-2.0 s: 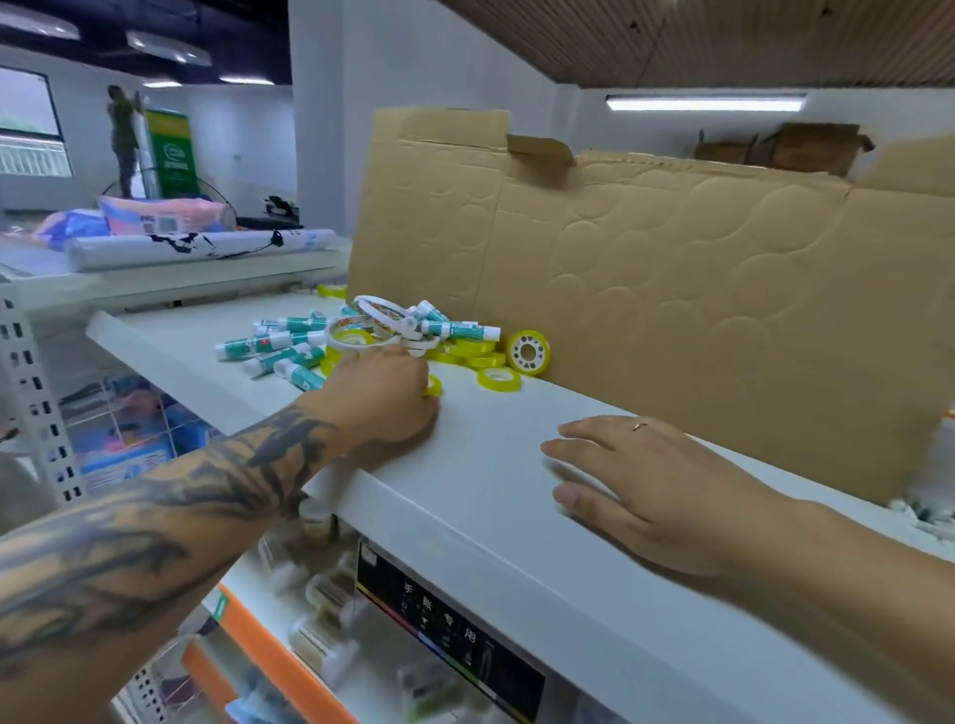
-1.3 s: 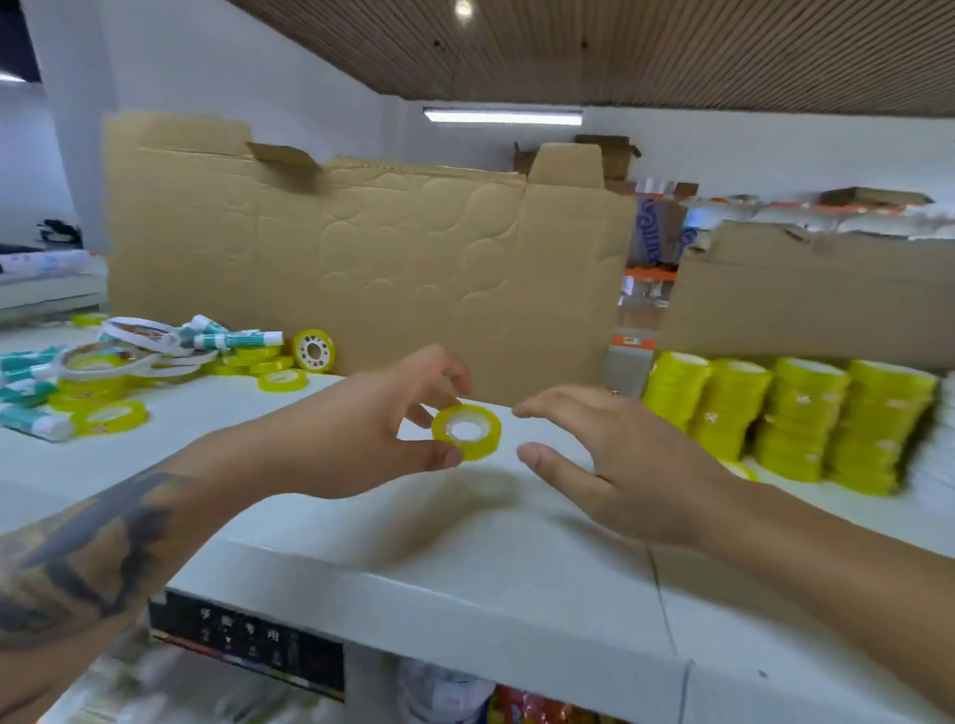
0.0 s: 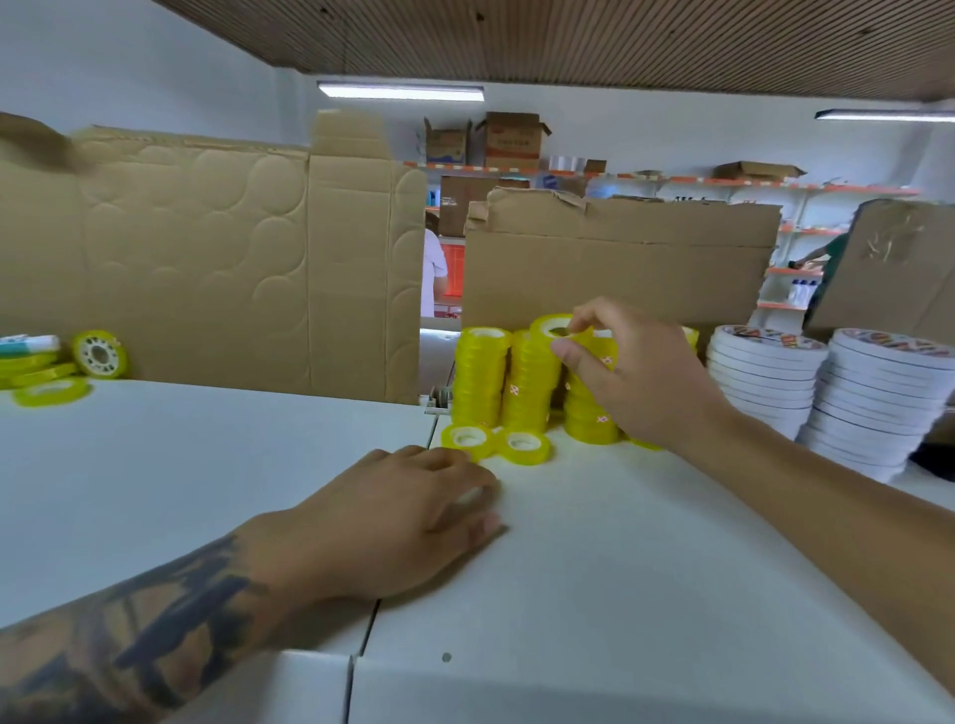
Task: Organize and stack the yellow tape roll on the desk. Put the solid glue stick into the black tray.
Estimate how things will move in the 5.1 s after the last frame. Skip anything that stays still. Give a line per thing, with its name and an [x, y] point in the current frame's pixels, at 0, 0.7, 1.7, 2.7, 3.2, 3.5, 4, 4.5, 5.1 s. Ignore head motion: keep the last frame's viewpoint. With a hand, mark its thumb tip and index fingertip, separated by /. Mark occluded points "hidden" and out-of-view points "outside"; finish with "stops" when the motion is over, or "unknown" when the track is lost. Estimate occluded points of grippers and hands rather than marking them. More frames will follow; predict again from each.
yellow tape roll: [558, 327] [519, 434] hidden hidden [519, 437] stops
yellow tape roll: outside outside outside outside [187, 473] [369, 421] [454, 429] [464, 435] [464, 435]
left hand: [498, 516]/[498, 478] [495, 516]/[479, 496] [101, 453]/[115, 418] outside [208, 507]/[212, 441] [336, 453]/[357, 374] [349, 520]/[373, 450] [337, 489]/[350, 444] outside
right hand: [560, 340]/[570, 334] [513, 441]/[524, 426] [193, 437]/[205, 402] outside/[20, 464] [241, 489]/[263, 457] [394, 443]/[407, 423] [458, 436]/[474, 429] [432, 456]/[442, 437] outside

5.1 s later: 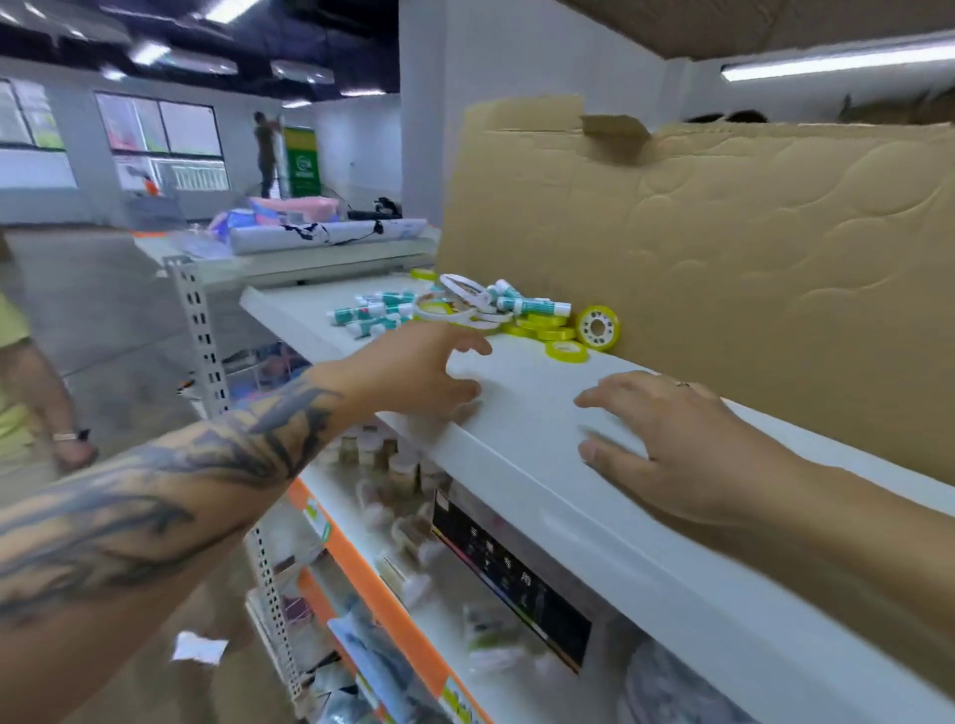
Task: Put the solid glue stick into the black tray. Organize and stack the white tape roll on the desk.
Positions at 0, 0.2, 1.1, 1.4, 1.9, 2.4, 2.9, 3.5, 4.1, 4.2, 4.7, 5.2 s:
green and white glue stick: hidden hidden [558, 344] [901, 436] hidden hidden hidden hidden hidden hidden hidden hidden
left hand: [478, 387]/[491, 349] [412, 358]/[449, 330] [569, 343]/[580, 320] [937, 447]/[903, 379] unknown
right hand: [584, 436]/[572, 393] [492, 391]/[493, 357] [585, 369]/[594, 346] outside unknown

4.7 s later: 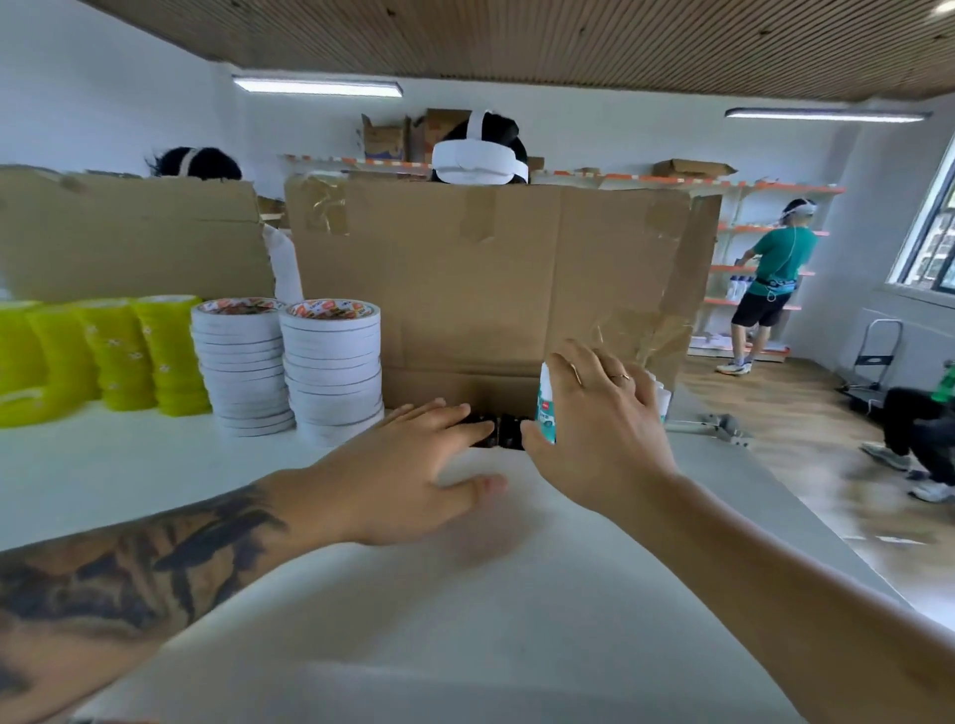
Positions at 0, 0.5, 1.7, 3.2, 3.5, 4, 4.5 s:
left hand: [502, 480]/[496, 416] [102, 540]/[171, 460] outside outside outside outside outside
right hand: [526, 423]/[550, 376] [147, 531]/[186, 445] outside outside outside outside outside

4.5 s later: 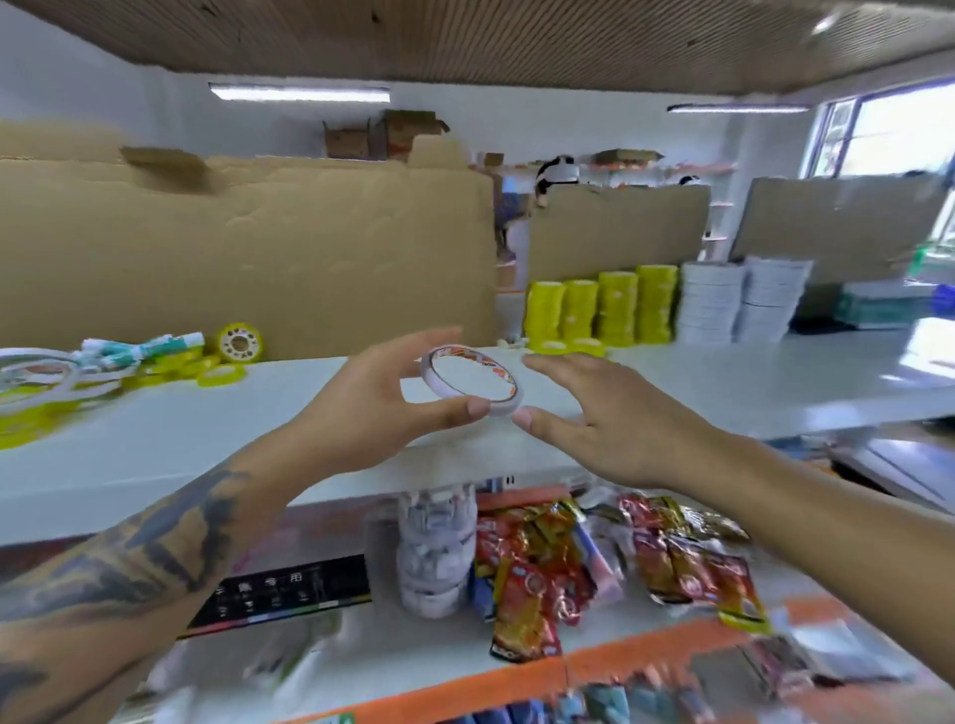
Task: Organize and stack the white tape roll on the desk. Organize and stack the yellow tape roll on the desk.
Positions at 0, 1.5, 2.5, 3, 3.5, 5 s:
white tape roll: [470, 379] [734, 251] [722, 261] stops
yellow tape roll with white spoked core: [239, 343] [239, 343] [239, 343] [239, 343] [239, 343] [295, 326]
left hand: [487, 405]/[467, 335] [736, 378]/[722, 350] [725, 367]/[702, 341] [555, 357]/[486, 338] [259, 387]/[225, 369] [289, 311]/[278, 328]
right hand: [514, 410]/[518, 347] [745, 253]/[742, 244] [718, 270]/[699, 252] [621, 343]/[568, 319] [365, 374]/[343, 347] [315, 350]/[315, 317]

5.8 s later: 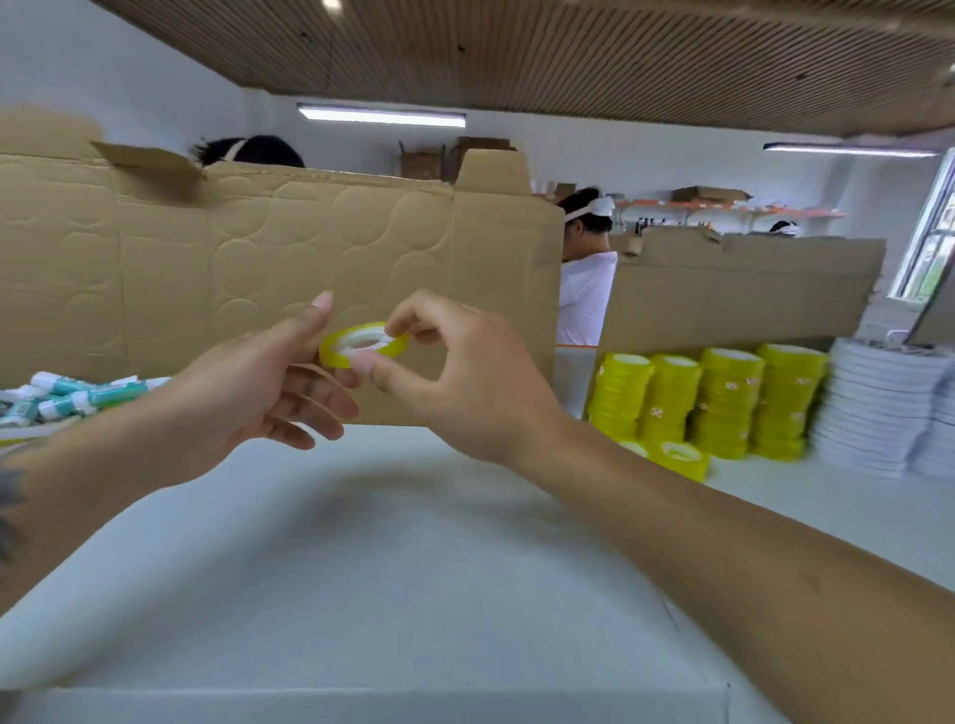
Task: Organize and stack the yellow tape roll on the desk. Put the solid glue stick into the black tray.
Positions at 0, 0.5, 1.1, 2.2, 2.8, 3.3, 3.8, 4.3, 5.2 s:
yellow tape roll with white spoked core: [363, 345] [732, 328] [741, 350] hidden hidden hidden [732, 351] stops
green and white glue stick: hidden hidden hidden hidden hidden [146, 351] [304, 397] outside outside
left hand: [332, 298]/[355, 386] [745, 477]/[676, 433] [829, 589]/[773, 496] [184, 426]/[167, 407] [144, 384]/[152, 381] [150, 354]/[150, 344] [317, 396]/[326, 373] outside outside
right hand: [353, 354]/[390, 341] [740, 335]/[753, 332] [751, 352]/[761, 352] [281, 436]/[293, 395] [192, 445]/[219, 408] [183, 406]/[205, 375] [311, 368]/[317, 357] outside outside

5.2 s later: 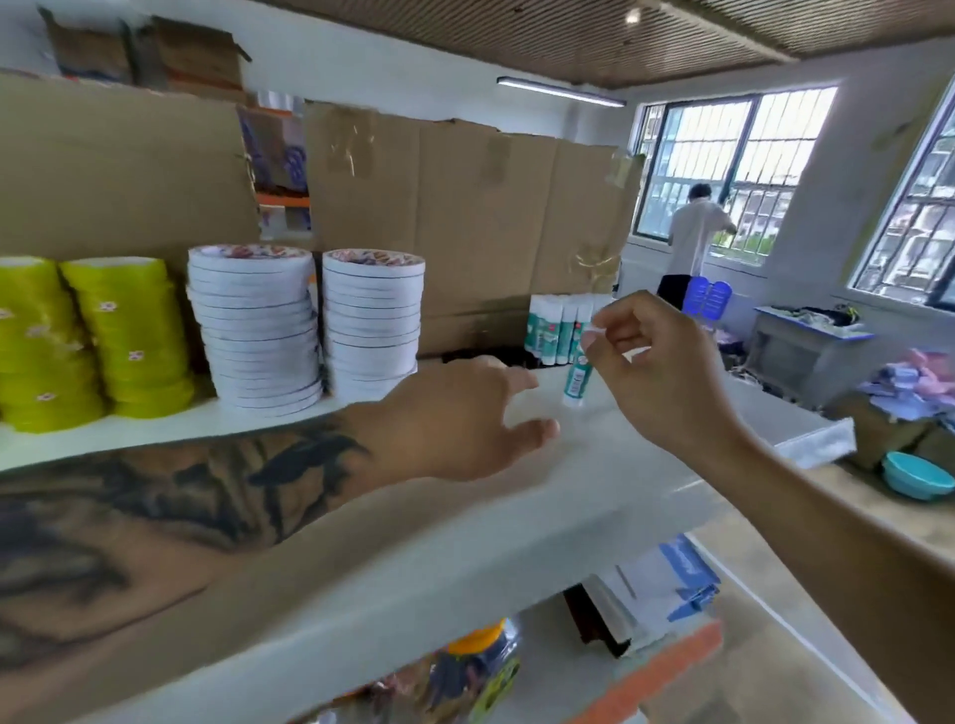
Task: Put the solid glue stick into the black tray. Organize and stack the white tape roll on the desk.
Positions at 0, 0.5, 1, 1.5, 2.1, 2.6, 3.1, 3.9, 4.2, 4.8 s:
green and white glue stick: [580, 367] [537, 310] [525, 314] [524, 317] [524, 319] [524, 319] hidden hidden hidden hidden
left hand: [559, 419]/[540, 369] [543, 388]/[514, 344] [538, 384]/[504, 345] [538, 385]/[502, 344] [538, 383]/[505, 344] [546, 379]/[518, 333] [421, 439]/[363, 379] unknown
right hand: [590, 333]/[595, 329] [537, 284]/[541, 283] [531, 292]/[529, 291] [531, 290]/[528, 295] [530, 293]/[530, 302] [534, 297]/[526, 302] [481, 357]/[447, 324] unknown

